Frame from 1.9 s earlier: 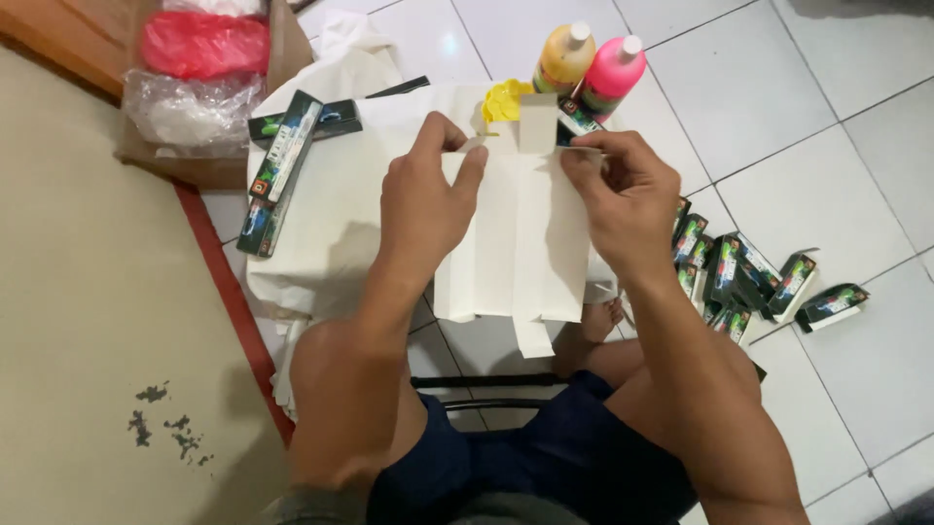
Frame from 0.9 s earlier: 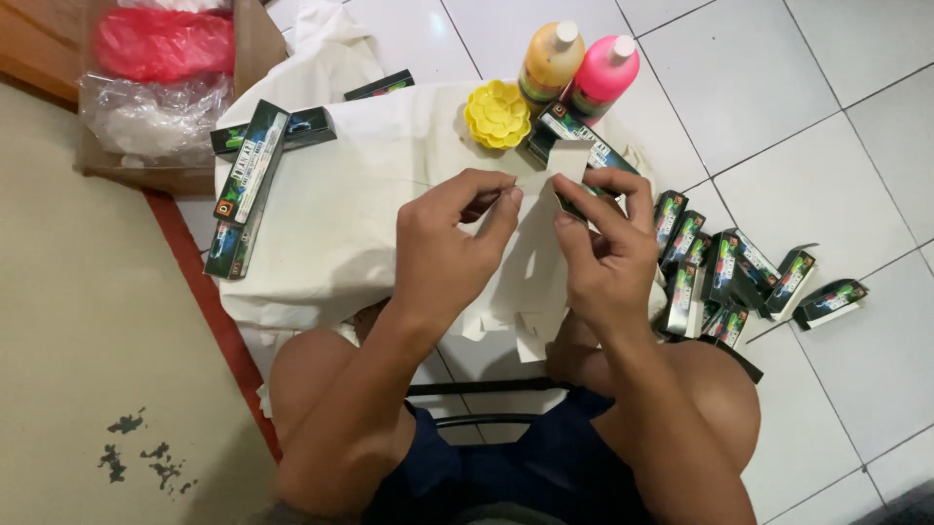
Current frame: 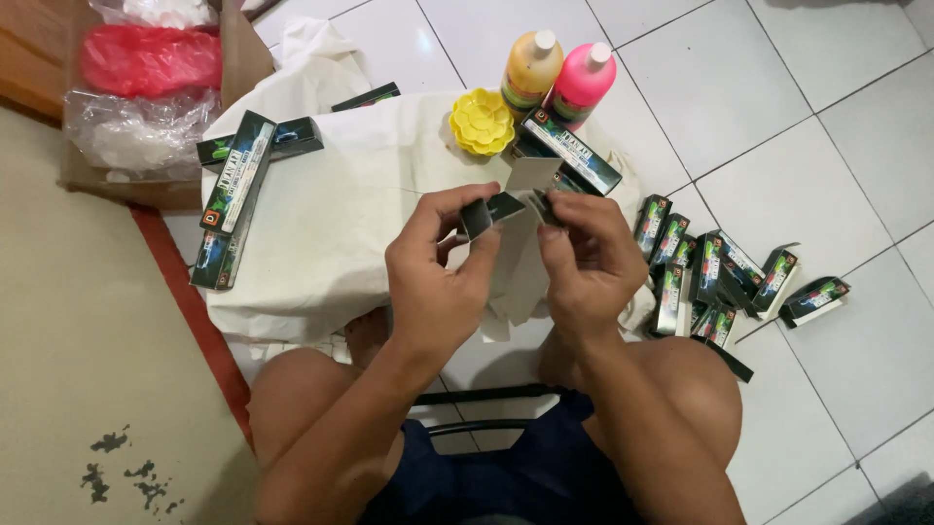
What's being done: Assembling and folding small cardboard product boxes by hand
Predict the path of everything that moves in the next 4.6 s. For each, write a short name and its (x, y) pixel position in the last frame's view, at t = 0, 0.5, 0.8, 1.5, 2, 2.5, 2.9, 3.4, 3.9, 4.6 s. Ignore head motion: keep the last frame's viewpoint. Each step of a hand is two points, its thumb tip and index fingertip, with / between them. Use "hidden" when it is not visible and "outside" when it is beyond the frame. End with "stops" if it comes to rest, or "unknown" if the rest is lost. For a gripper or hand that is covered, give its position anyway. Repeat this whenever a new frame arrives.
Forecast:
black printed cardboard box with white interior: (517, 245) (519, 244) (526, 238) (543, 255) (525, 273) (529, 283) (513, 300) (507, 276) (508, 305) (474, 286)
left hand: (494, 225)/(491, 188) (507, 230)/(515, 216) (513, 234)/(518, 237) (544, 251)/(536, 217) (488, 222)/(513, 222) (512, 224)/(531, 207) (503, 215)/(542, 227) (457, 215)/(519, 221) (527, 243)/(519, 223) (530, 268)/(522, 240)
right hand: (545, 218)/(560, 210) (523, 247)/(537, 250) (527, 243)/(536, 249) (565, 235)/(618, 171) (561, 234)/(578, 179) (606, 208)/(600, 189) (586, 213)/(580, 184) (588, 211)/(588, 211) (549, 232)/(555, 241) (553, 235)/(575, 284)

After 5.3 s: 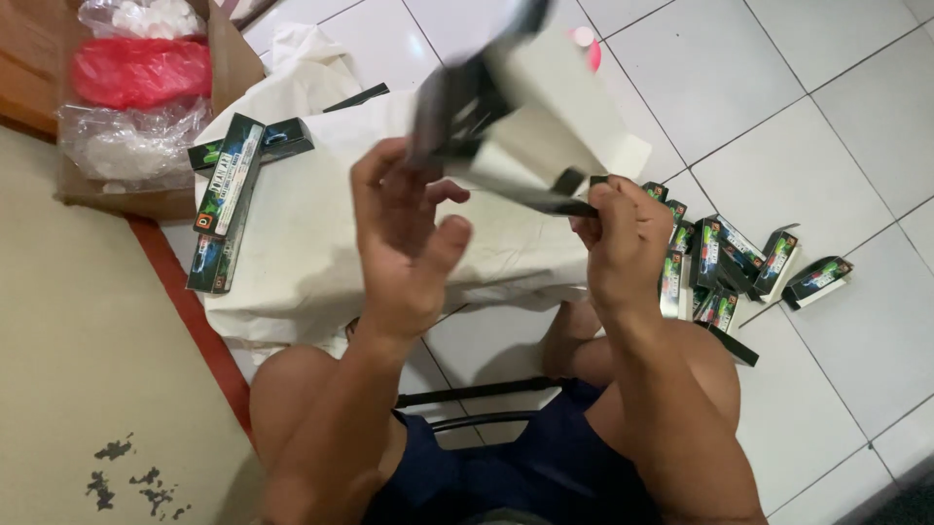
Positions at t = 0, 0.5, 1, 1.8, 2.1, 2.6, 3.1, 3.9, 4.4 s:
black printed cardboard box with white interior: (522, 128) (425, 182) (517, 271) (501, 289) (496, 283) (493, 278) (492, 260) (491, 302) (498, 319)
left hand: (466, 228)/(403, 143) (366, 173)/(313, 100) (507, 233)/(508, 159) (479, 208)/(481, 188) (458, 210)/(469, 193) (474, 220)/(475, 207) (502, 222)/(487, 184) (499, 226)/(489, 200) (502, 215)/(504, 179)
right hand: (595, 189)/(594, 227) (613, 183)/(637, 237) (550, 196)/(558, 196) (545, 195)/(543, 191) (528, 198)/(525, 189) (512, 219)/(516, 206) (520, 214)/(527, 202) (526, 223)/(563, 190) (541, 204)/(544, 205)

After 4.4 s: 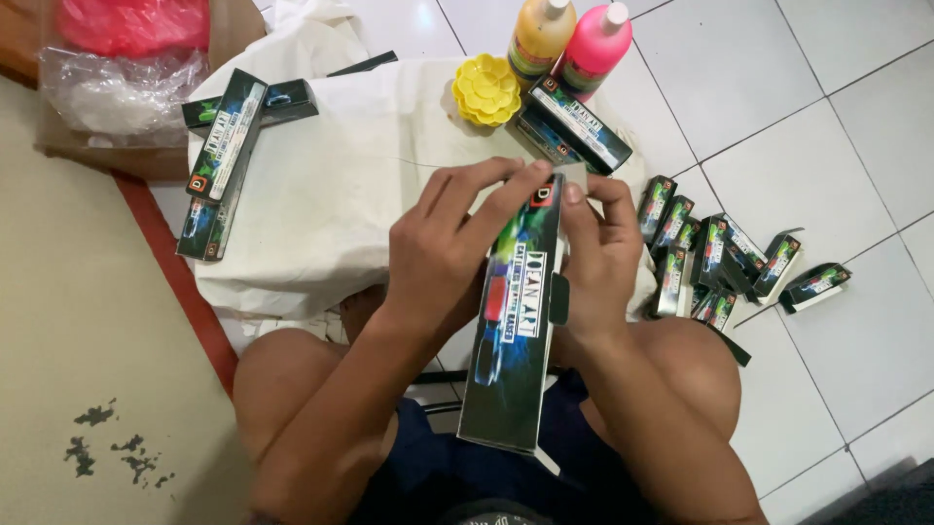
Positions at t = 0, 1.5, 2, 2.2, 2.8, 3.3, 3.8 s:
black printed cardboard box with white interior: (518, 314) (480, 316) (470, 304) (474, 303) (534, 268) (483, 285) (488, 303)
left hand: (532, 203)/(542, 164) (501, 239)/(509, 193) (501, 238)/(503, 193) (508, 255)/(518, 204) (466, 226)/(463, 193) (481, 224)/(483, 205) (465, 229)/(463, 237)
right hand: (571, 193)/(572, 195) (524, 219)/(527, 216) (519, 209)/(524, 208) (534, 206)/(534, 215) (557, 181)/(561, 179) (498, 215)/(489, 208) (476, 223)/(475, 221)

